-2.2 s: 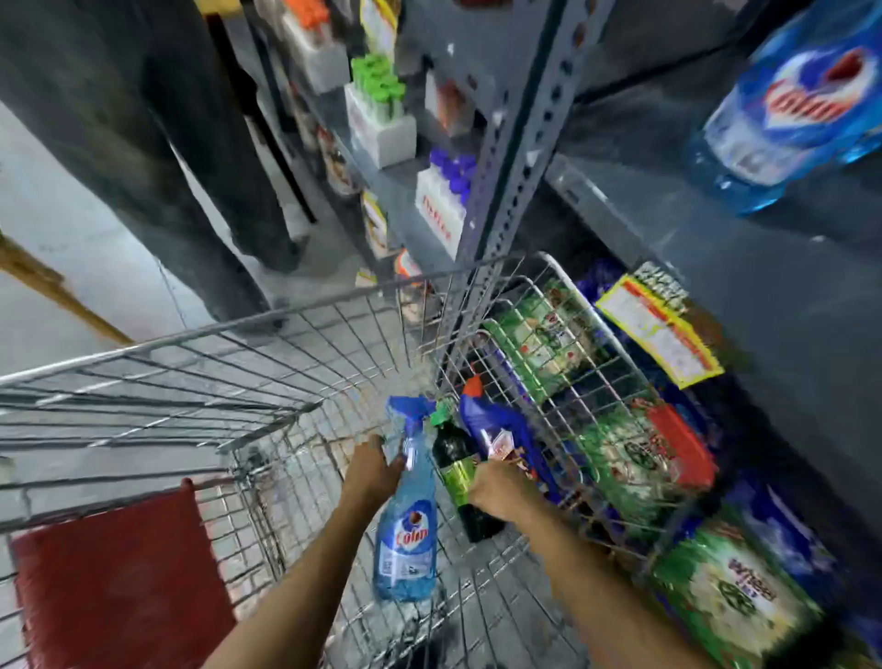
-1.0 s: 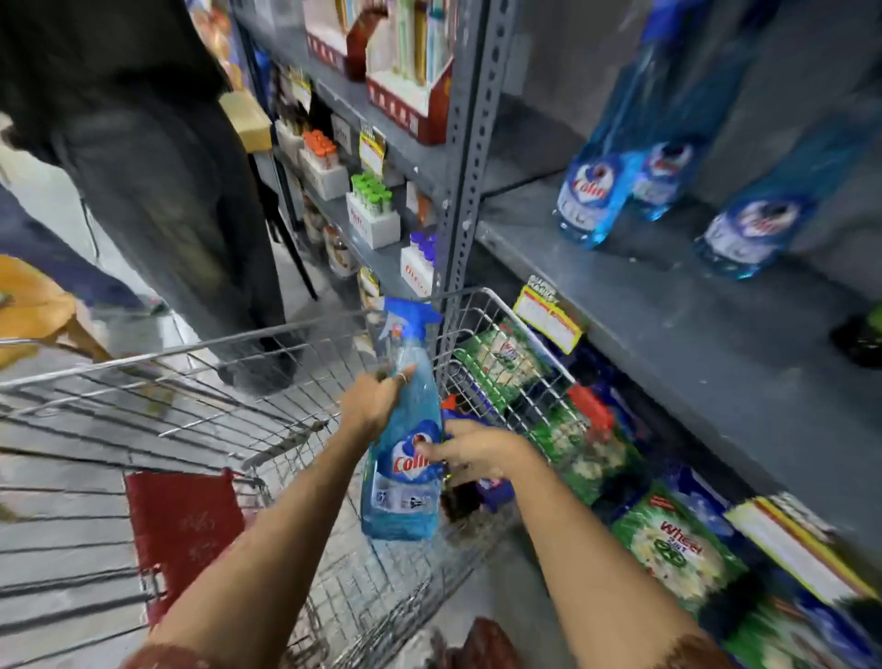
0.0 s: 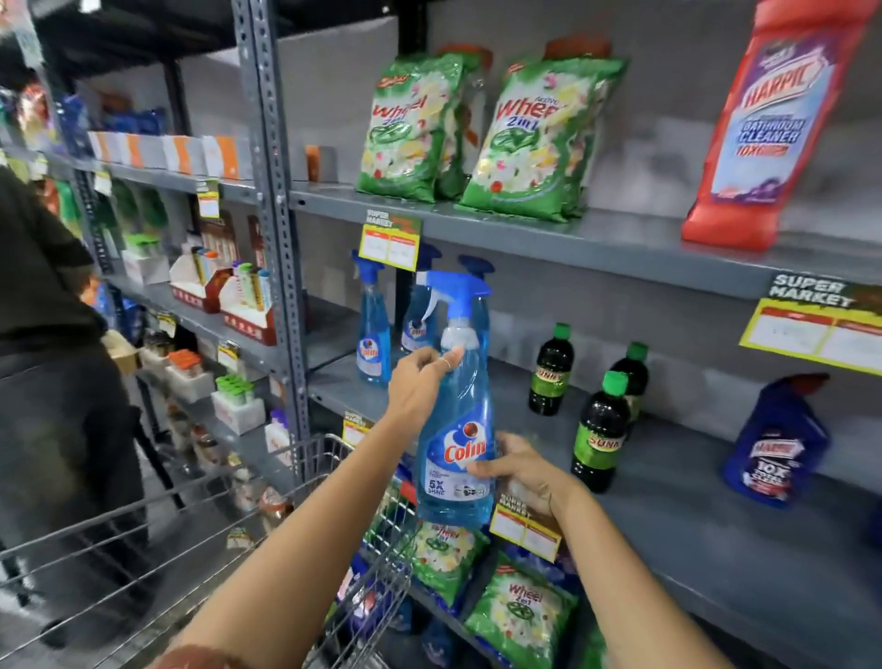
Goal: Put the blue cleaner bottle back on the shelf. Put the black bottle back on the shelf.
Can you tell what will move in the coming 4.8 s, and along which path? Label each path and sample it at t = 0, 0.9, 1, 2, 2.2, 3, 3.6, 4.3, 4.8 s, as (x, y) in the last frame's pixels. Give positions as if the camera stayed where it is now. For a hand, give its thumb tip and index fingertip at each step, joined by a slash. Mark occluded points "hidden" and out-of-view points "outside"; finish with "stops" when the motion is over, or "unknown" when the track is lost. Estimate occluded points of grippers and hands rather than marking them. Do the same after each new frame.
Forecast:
blue Colin spray bottle: (458, 417) (432, 355) stops
black Sunny bottle with green cap: (344, 660) (344, 660) (344, 660) (344, 660) (338, 658) (308, 654) (332, 480) (479, 426) (523, 421)
left hand: (466, 349)/(449, 378) (429, 334)/(434, 333) (429, 332)/(434, 331) (284, 576)/(281, 584) (292, 586)/(288, 603) (273, 561)/(280, 567) (312, 404)/(330, 414) (483, 354)/(501, 367) (533, 371)/(546, 376)
right hand: (461, 477)/(457, 446) (429, 396)/(445, 387) (428, 395)/(447, 383) (312, 594)/(323, 594) (318, 620)/(327, 615) (282, 627)/(292, 620) (328, 493)/(298, 507) (468, 487)/(462, 464) (506, 457)/(523, 443)

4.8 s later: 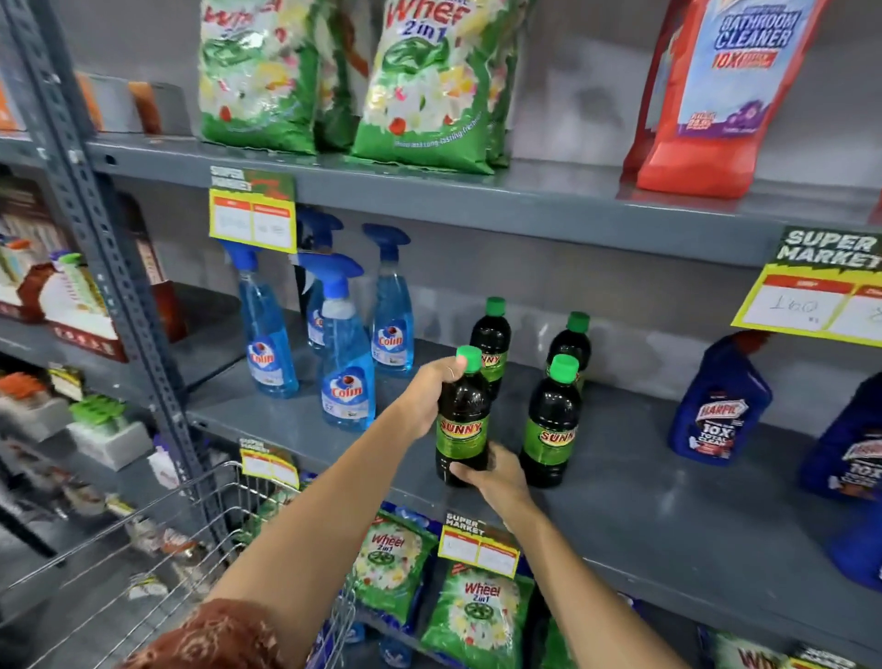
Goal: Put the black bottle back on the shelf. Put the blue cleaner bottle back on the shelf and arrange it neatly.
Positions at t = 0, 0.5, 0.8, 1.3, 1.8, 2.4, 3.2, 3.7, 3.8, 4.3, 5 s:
dark blue Harpic bottle: (304, 639) (304, 639) (304, 639) (304, 639) (304, 639) (304, 648) (245, 630) (272, 544) (311, 528) (556, 516) (743, 481)
left hand: (470, 365)/(486, 368) (471, 370)/(488, 363) (412, 401)/(423, 383) (227, 520)/(242, 506) (182, 611)/(190, 605) (256, 611)/(259, 631) (196, 593)/(198, 603) (258, 484)/(246, 497) (292, 474)/(278, 485) (584, 465)/(542, 463) (753, 451)/(730, 444)
right hand: (448, 469)/(466, 445) (451, 458)/(478, 442) (451, 473)/(466, 466) (299, 559)/(303, 555) (256, 605)/(268, 603) (293, 659)/(321, 611) (233, 652)/(252, 635) (276, 622)/(273, 583) (312, 614)/(304, 569) (566, 608)/(569, 561) (715, 532)/(760, 498)

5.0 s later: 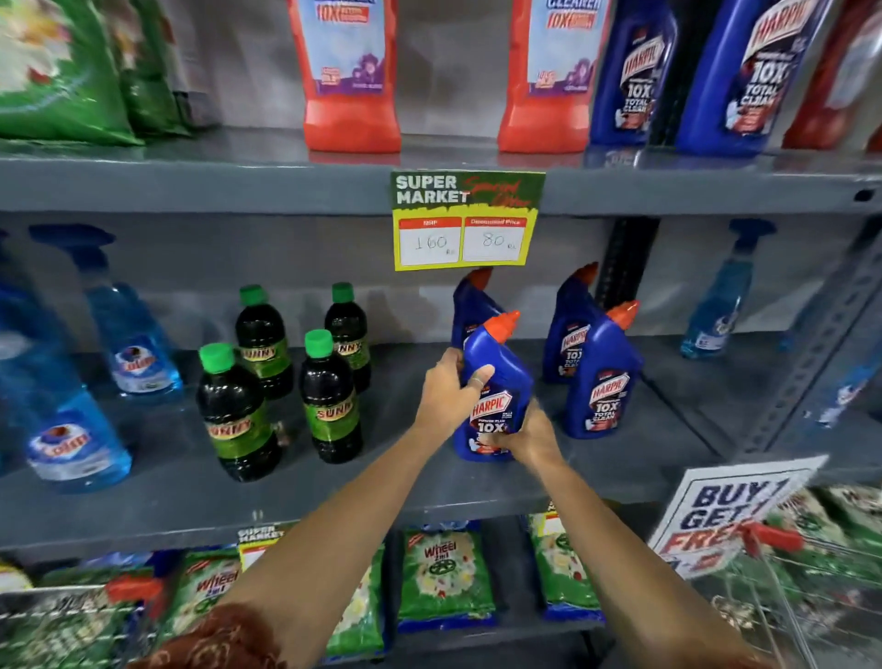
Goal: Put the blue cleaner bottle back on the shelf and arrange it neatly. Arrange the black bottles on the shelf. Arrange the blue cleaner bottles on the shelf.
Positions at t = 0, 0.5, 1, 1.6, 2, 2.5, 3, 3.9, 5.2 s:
left hand: (486, 368)/(473, 367) (482, 374)/(470, 365) (512, 431)/(459, 405) (530, 422)/(452, 400) (537, 422)/(459, 405) (526, 452)/(450, 411) (334, 500)/(258, 489) (264, 452)/(230, 439) (16, 493)/outside
right hand: (478, 443)/(507, 402) (507, 436)/(525, 411) (566, 430)/(612, 420) (560, 418)/(625, 396) (560, 418)/(624, 398) (564, 441)/(620, 421) (477, 466)/(483, 438) (309, 444)/(349, 416) (131, 489)/(153, 470)

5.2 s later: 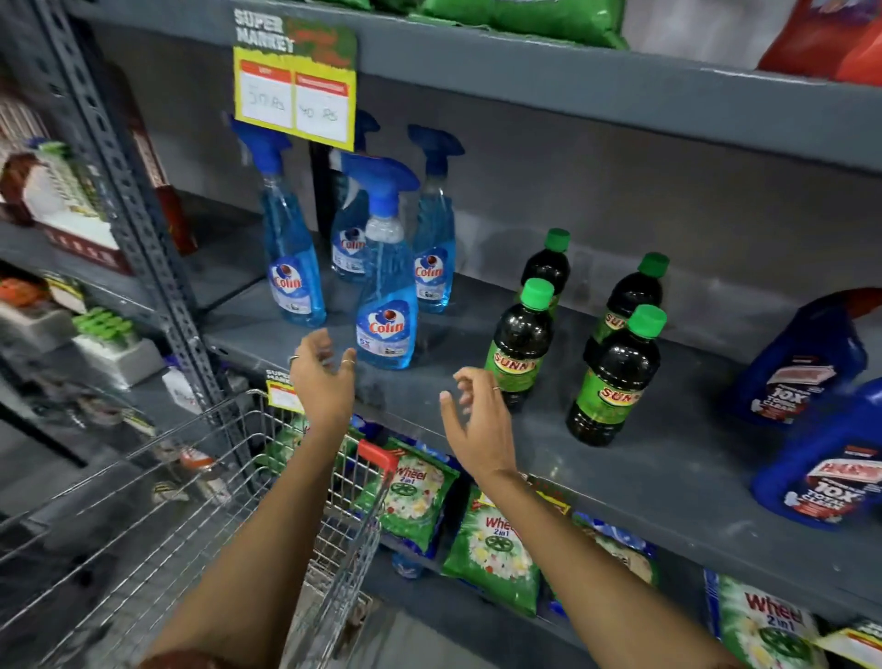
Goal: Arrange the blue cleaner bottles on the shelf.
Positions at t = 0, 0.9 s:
left hand: (350, 352)/(330, 337) (329, 307)/(272, 284)
right hand: (445, 392)/(453, 380) (363, 347)/(396, 331)

